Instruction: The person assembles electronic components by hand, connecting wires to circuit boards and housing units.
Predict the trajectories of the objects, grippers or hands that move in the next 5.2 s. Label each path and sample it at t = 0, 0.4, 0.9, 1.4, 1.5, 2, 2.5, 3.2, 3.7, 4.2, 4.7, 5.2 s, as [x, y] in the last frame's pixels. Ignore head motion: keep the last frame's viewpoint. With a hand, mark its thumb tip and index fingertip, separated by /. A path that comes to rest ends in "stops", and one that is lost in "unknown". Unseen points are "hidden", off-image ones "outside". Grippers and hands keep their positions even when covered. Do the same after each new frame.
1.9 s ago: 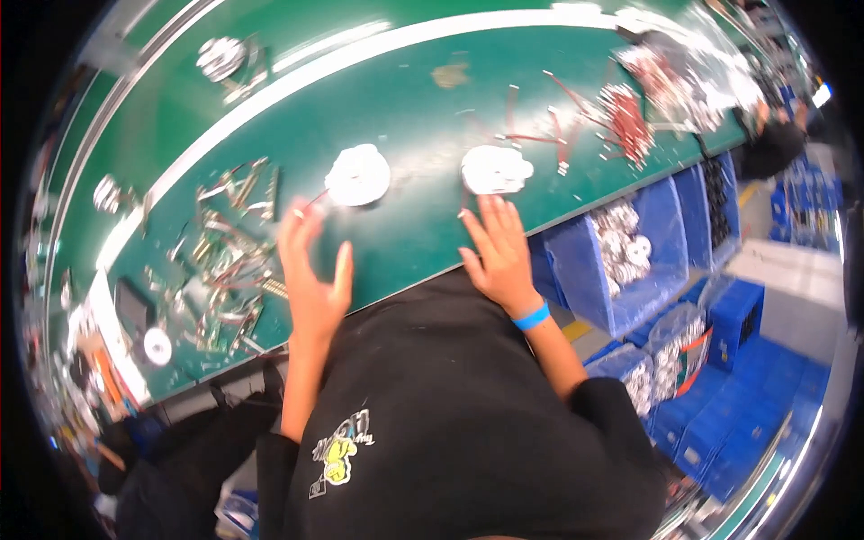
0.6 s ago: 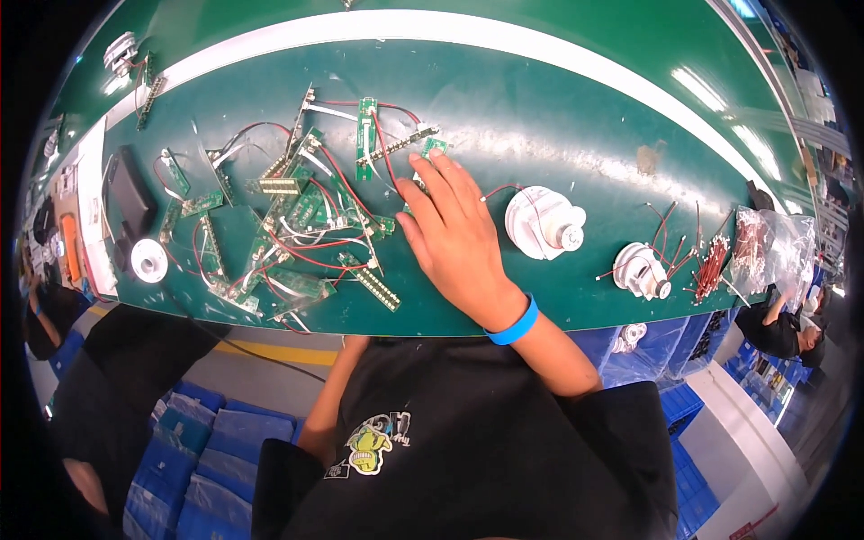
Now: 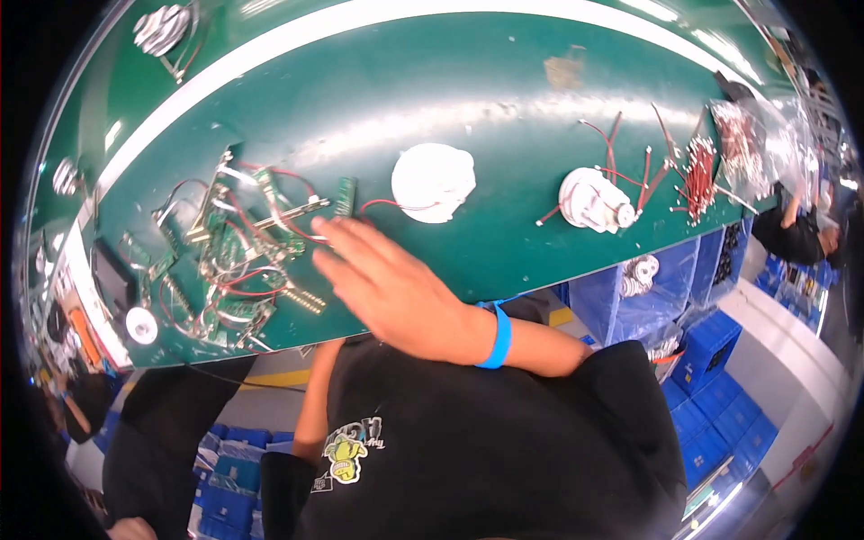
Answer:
white round motor housing with red lead: [433, 182] [422, 174] [452, 139] [459, 118] [470, 119] [470, 119] [470, 119] [470, 119] [470, 119] [464, 122] [454, 168] [453, 165]
green circuit board pair with wires: [273, 190] [273, 190] [273, 190] [273, 190] [273, 190] [283, 176] [342, 159] [353, 146] [350, 127] stops
green circuit board pair with wires: [317, 209] [317, 209] [317, 209] [317, 209] [317, 209] [332, 218] [374, 233] [361, 214] [387, 220] stops
red wire with white connectors: [613, 138] [613, 138] [613, 138] [613, 138] [613, 138] [613, 138] [613, 138] [613, 138] [607, 139] [563, 167] [501, 209] [469, 202]
right hand: [350, 293]/[325, 260] [425, 228]/[400, 212] [488, 139]/[478, 109] [553, 101]/[589, 65] [514, 191]/[610, 141] [353, 194]/[353, 199] [387, 211]/[375, 199] [371, 209]/[356, 203] [621, 127]/[627, 132] [738, 157]/[735, 140] [492, 194]/[489, 191] [462, 196]/[455, 190]

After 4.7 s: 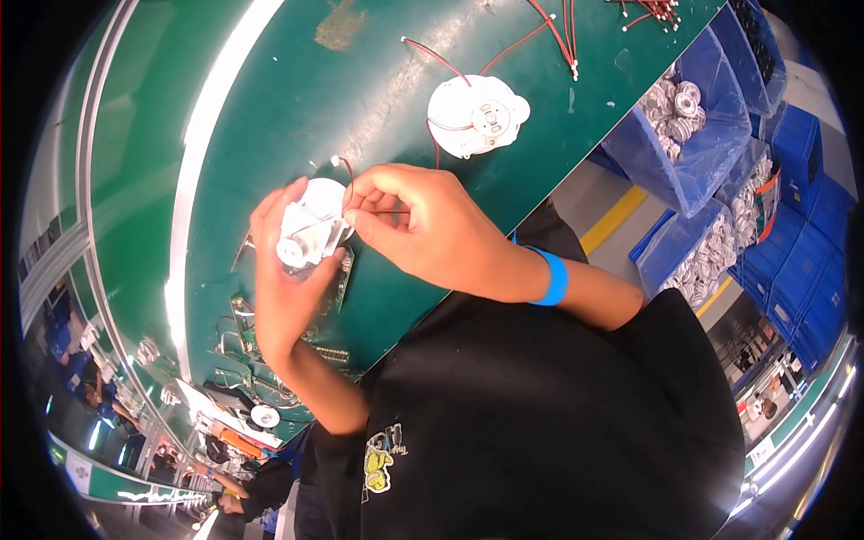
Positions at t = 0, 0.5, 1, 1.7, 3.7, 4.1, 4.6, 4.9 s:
green circuit board pair with wires: [247, 247] [247, 247] [247, 247] [257, 278] [249, 276] [301, 266] [308, 271] [312, 280]
red wire with white connectors: [383, 212] [360, 224] stops
left hand: [338, 253]/[297, 185] [346, 245]/[278, 195] [360, 246]/[266, 197] [247, 295]/[222, 271] [208, 309]/[210, 259] [242, 264]/[245, 213] [266, 269]/[262, 224] [266, 279]/[266, 232]
right hand: [354, 216]/[359, 208] [342, 232]/[343, 225] [357, 202]/[355, 181] [251, 157]/[227, 124] [247, 189]/[237, 179] [244, 252]/[251, 233] [275, 244]/[263, 244] [270, 250]/[277, 245]

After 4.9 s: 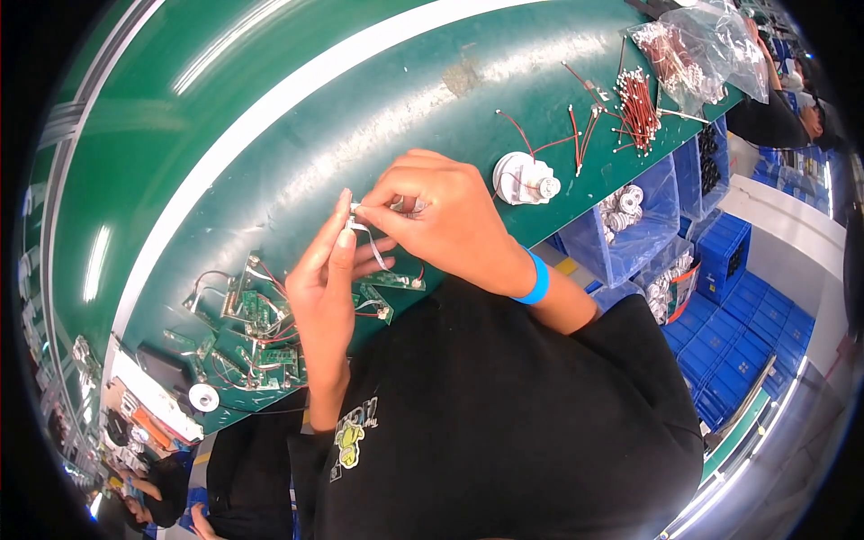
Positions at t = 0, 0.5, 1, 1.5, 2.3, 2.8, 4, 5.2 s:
green circuit board pair with wires: [375, 248] [371, 246] [378, 253] [363, 258] [394, 273] [397, 272] [400, 281] [174, 170]
red wire with white connectors: [454, 216] [454, 216] [454, 216] [454, 216] [413, 196] [414, 193] hidden hidden
red wire with white connectors: [555, 143] [555, 143] [555, 143] [555, 143] [555, 143] [555, 143] [555, 143] [530, 117]
left hand: [345, 231]/[345, 194] [341, 233]/[334, 197] [343, 239]/[343, 201] [311, 223]/[309, 185] [346, 233]/[352, 191] [364, 242]/[352, 197] [375, 253]/[349, 206] [504, 230]/[532, 152]
right hand: [368, 208]/[378, 206] [365, 214]/[366, 205] [369, 218]/[367, 210] [445, 223]/[442, 186] [399, 242]/[395, 228] [393, 242]/[391, 226] [390, 238]/[396, 249] [533, 125]/[538, 110]

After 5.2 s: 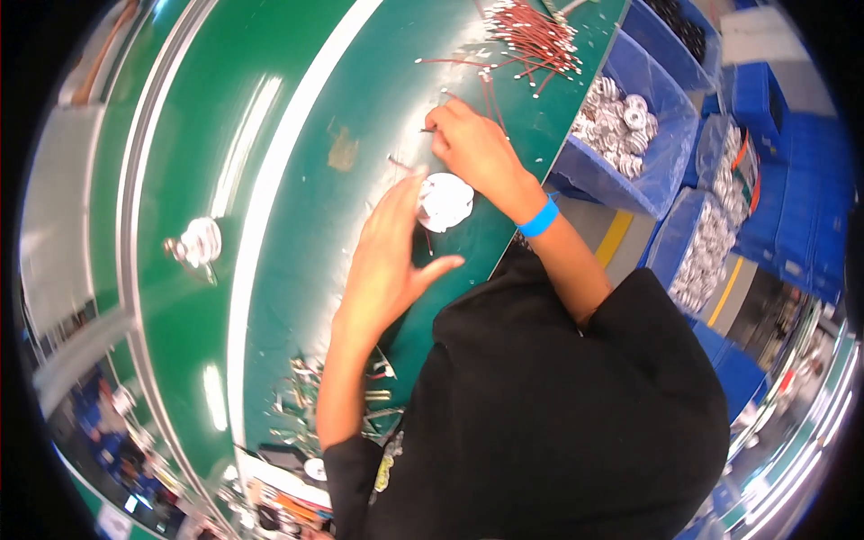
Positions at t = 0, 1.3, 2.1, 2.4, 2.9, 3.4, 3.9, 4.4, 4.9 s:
green circuit board pair with wires: hidden [268, 395] [289, 362] [283, 360] [273, 357] [276, 345] [293, 341] [363, 351] [376, 402]
red wire with white connectors: [432, 130] hidden hidden hidden hidden hidden hidden [426, 287] [387, 305]
left hand: [456, 256]/[425, 177] [290, 409]/[269, 382] [336, 310]/[345, 279] [335, 315]/[341, 279] [339, 316]/[340, 278] [347, 329]/[345, 294] [340, 321]/[343, 285] [332, 314]/[339, 279] [352, 325]/[344, 281]
right hand: [441, 134]/[434, 118] [356, 273]/[347, 271] [365, 289]/[358, 289] [368, 295]/[353, 296] [384, 301]/[367, 296] [401, 319]/[378, 309] [382, 316]/[362, 306] [451, 300]/[452, 278] [416, 293]/[401, 287]

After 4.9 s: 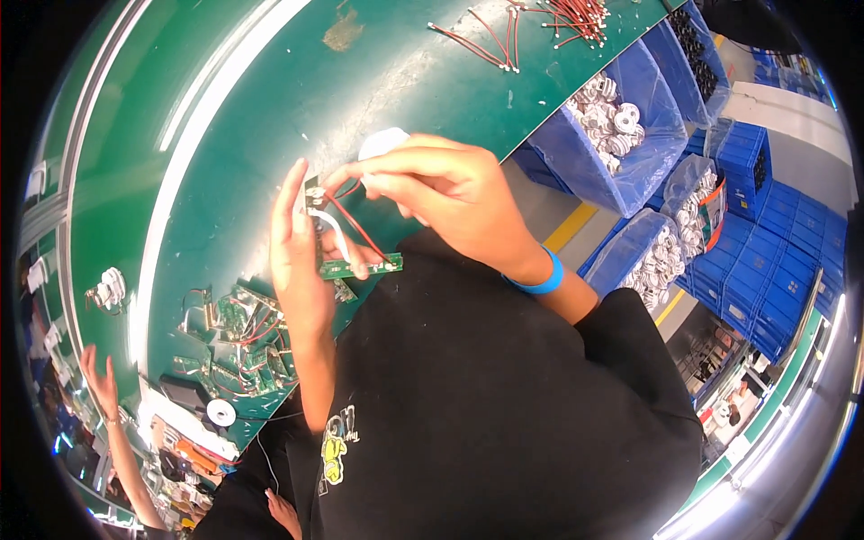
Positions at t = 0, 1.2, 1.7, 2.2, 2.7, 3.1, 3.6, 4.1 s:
white round motor housing with red lead: [385, 147] [385, 147] [385, 147] [408, 168] [167, 126] stops
white round motor housing with red lead: hidden hidden outside outside outside outside [363, 21] [349, 150]
green circuit board pair with wires: [340, 232] [349, 246] [303, 187] [361, 114] [86, 248] stops
red wire with white connectors: [466, 45] [466, 45] [466, 45] [420, 43] [433, 53] [444, 63] [461, 77] [397, 148]
left hand: [296, 205]/[298, 161] [318, 224]/[330, 187] [343, 189]/[280, 141] [420, 199]/[413, 136] outside outside [344, 52]/[307, 25] [366, 187]/[308, 141]
right hand: [389, 179]/[372, 168] [344, 207]/[356, 191] [379, 109]/[391, 95] [407, 45]/[410, 33] [478, 22]/[450, 19] [429, 143]/[401, 139] [435, 79]/[434, 87] [372, 161]/[372, 158]

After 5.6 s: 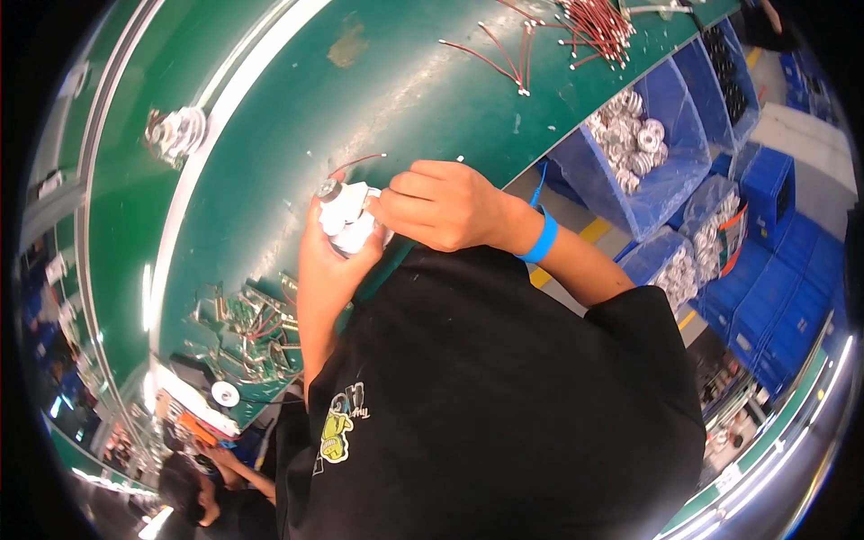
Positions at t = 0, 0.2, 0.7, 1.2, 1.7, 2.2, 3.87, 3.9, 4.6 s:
white round motor housing with red lead: [351, 216] [347, 231] [320, 212] [301, 211] [301, 211] [301, 211] [301, 211] [301, 211] hidden
green circuit board pair with wires: hidden hidden [202, 321] [221, 302] [200, 302] [219, 304] [262, 268] [260, 266] [252, 261]
left hand: [381, 227]/[346, 171] [392, 236]/[353, 189] [374, 212]/[302, 173] [205, 305]/[205, 313] [184, 312]/[182, 307] [194, 285]/[201, 251] [273, 248]/[279, 214] [272, 247]/[279, 212] [272, 249]/[272, 212]
right hand: [400, 218]/[379, 204] [405, 229]/[380, 219] [360, 178]/[348, 176] [318, 146]/[325, 132] [288, 127]/[287, 127] [269, 167]/[259, 167] [291, 229]/[291, 223] [291, 228]/[291, 223] [289, 224]/[284, 217]

